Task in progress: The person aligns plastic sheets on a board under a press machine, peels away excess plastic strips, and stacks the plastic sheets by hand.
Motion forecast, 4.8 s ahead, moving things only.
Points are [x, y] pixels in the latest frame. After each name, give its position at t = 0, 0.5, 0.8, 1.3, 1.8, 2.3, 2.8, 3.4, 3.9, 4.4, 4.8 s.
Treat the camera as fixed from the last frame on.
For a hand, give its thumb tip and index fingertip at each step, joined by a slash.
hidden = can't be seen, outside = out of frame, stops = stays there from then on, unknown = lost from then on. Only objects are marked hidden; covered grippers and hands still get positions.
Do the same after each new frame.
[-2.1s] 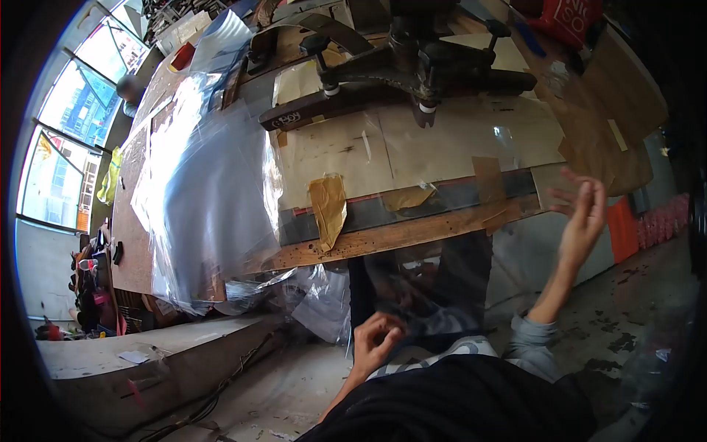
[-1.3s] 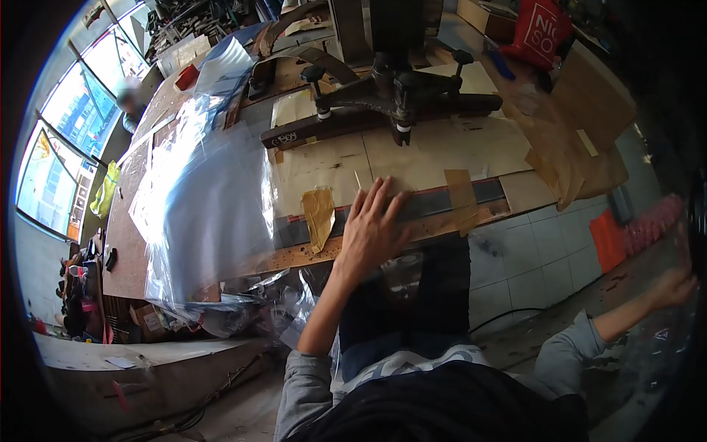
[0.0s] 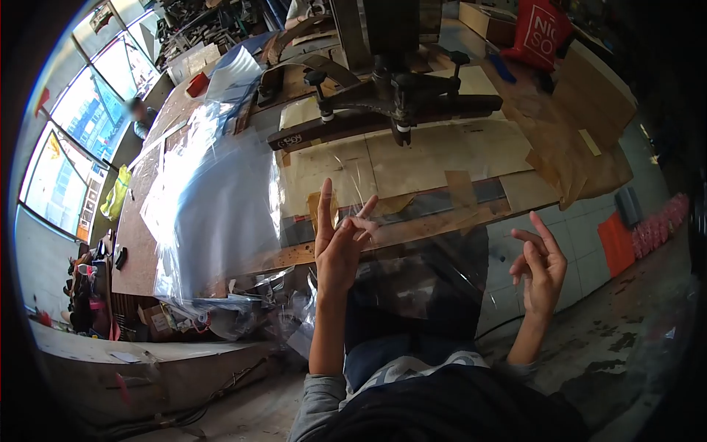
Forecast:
clear plastic sheet: [425, 249] [427, 235] [426, 231] [422, 214] [420, 209] [420, 208] [420, 209] [411, 213] [410, 214] [404, 210] [407, 206]
left hand: [347, 219]/[328, 183] [362, 246]/[347, 210] [355, 243]/[341, 209] [350, 229]/[339, 200] [357, 218]/[350, 192] [353, 213]/[346, 189] [352, 218]/[343, 195] [352, 234]/[337, 210] [346, 218]/[340, 198] [339, 222]/[333, 198] [339, 218]/[334, 200]
right hand: [526, 241]/[529, 214] [520, 229]/[520, 206] [523, 222]/[523, 198] [505, 213]/[503, 191] [506, 202]/[503, 184] [499, 197]/[496, 177] [496, 203]/[493, 186] [492, 204]/[490, 189] stops

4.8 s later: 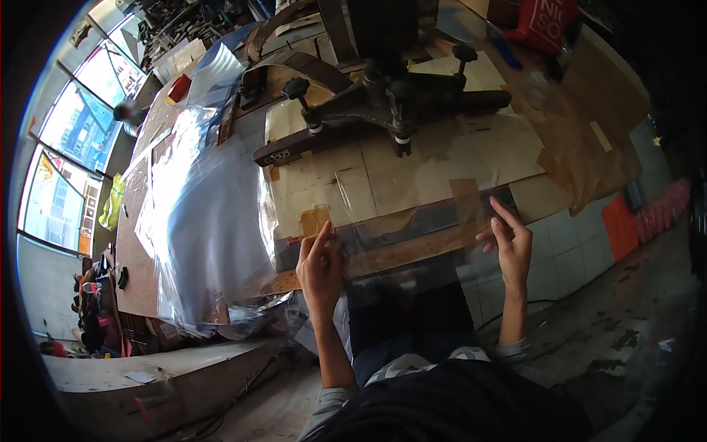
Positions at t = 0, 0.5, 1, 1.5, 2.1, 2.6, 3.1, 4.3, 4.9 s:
clear plastic sheet: [409, 227] [402, 238] [397, 214] [393, 204] [391, 201] [391, 202] [392, 199] [392, 233] [404, 255]
left hand: [335, 243]/[328, 223] [343, 270]/[335, 250] [353, 277]/[343, 261] [359, 281]/[346, 265] [367, 287]/[347, 272] [363, 285]/[343, 275] [366, 284]/[348, 271] [372, 259]/[353, 232] [319, 236]/[310, 208]
right hand: [495, 218]/[494, 199] [456, 242]/[467, 217] [442, 260]/[446, 223] [445, 261]/[450, 226] [445, 265]/[452, 231] [445, 264]/[452, 231] [443, 261]/[451, 228] [439, 219]/[432, 205] [469, 377]/[449, 351]

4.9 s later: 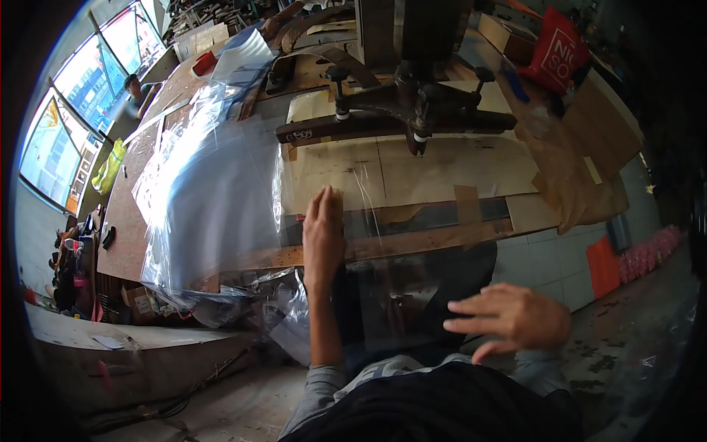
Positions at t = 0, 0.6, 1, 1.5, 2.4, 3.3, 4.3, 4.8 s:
clear plastic sheet: [409, 243] [414, 215] [418, 217] [428, 214] [407, 215] [410, 209] [417, 208] [415, 208]
left hand: [330, 214]/[326, 187] [374, 186]/[374, 167] [373, 199]/[376, 191] [369, 189]/[365, 183] [344, 178]/[334, 174] [378, 187]/[363, 158] [378, 178]/[367, 152] [377, 176]/[364, 150]
right hand: [470, 356]/[452, 327] [448, 181]/[446, 157] [470, 195]/[470, 180] [492, 187]/[502, 174] [472, 156]/[470, 152] [465, 134]/[467, 132] [457, 168]/[461, 156] [460, 163]/[462, 155]

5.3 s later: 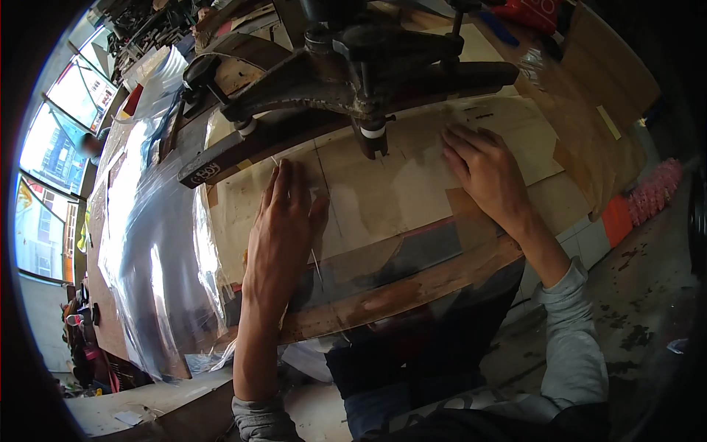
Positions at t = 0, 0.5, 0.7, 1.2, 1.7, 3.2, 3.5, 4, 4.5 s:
clear plastic sheet: [392, 240] [390, 239] [388, 240] [384, 238] [380, 244] [383, 242] [384, 239] [388, 247] [386, 285]
left hand: [321, 201]/[295, 167] [319, 200]/[295, 167] [318, 198]/[296, 166] [319, 201]/[294, 166] [316, 196]/[294, 162] [309, 192]/[299, 178] [309, 190]/[299, 184] [314, 215]/[283, 183] [302, 274]/[282, 240]

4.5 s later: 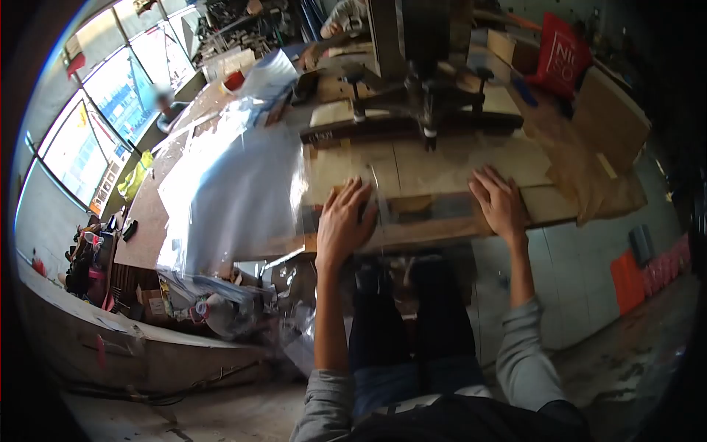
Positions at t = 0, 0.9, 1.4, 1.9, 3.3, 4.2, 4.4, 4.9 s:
clear plastic sheet: [422, 227] [433, 235] [433, 235] [433, 232] [404, 233] [417, 223] stops
right hand: [472, 180]/[480, 171] [534, 167]/[504, 175] [531, 168]/[502, 179] [528, 168]/[502, 180] [394, 245]/[387, 223] [438, 212]/[423, 196] [448, 257]/[429, 240] [409, 234]/[395, 200]

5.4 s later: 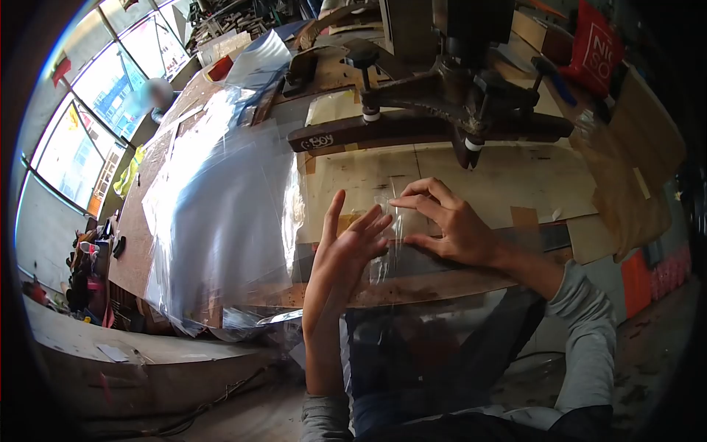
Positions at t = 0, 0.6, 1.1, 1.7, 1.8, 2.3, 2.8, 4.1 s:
clear plastic sheet: [436, 260] [431, 240] [438, 245] [456, 253] [458, 253] [444, 261] [451, 268] [467, 298]
left hand: [350, 231]/[344, 193] [374, 252]/[354, 191] [362, 245]/[352, 201] [344, 249]/[321, 192] [320, 259]/[283, 191] [126, 234]/[127, 229] [398, 328]/[401, 318] [428, 420]/[430, 369]
right hand: [407, 243]/[394, 199] [433, 207]/[416, 174] [453, 217]/[434, 182] [578, 195]/[575, 177] [554, 244]/[557, 225] [504, 258]/[528, 218] [522, 272]/[538, 230] [432, 417]/[445, 331]

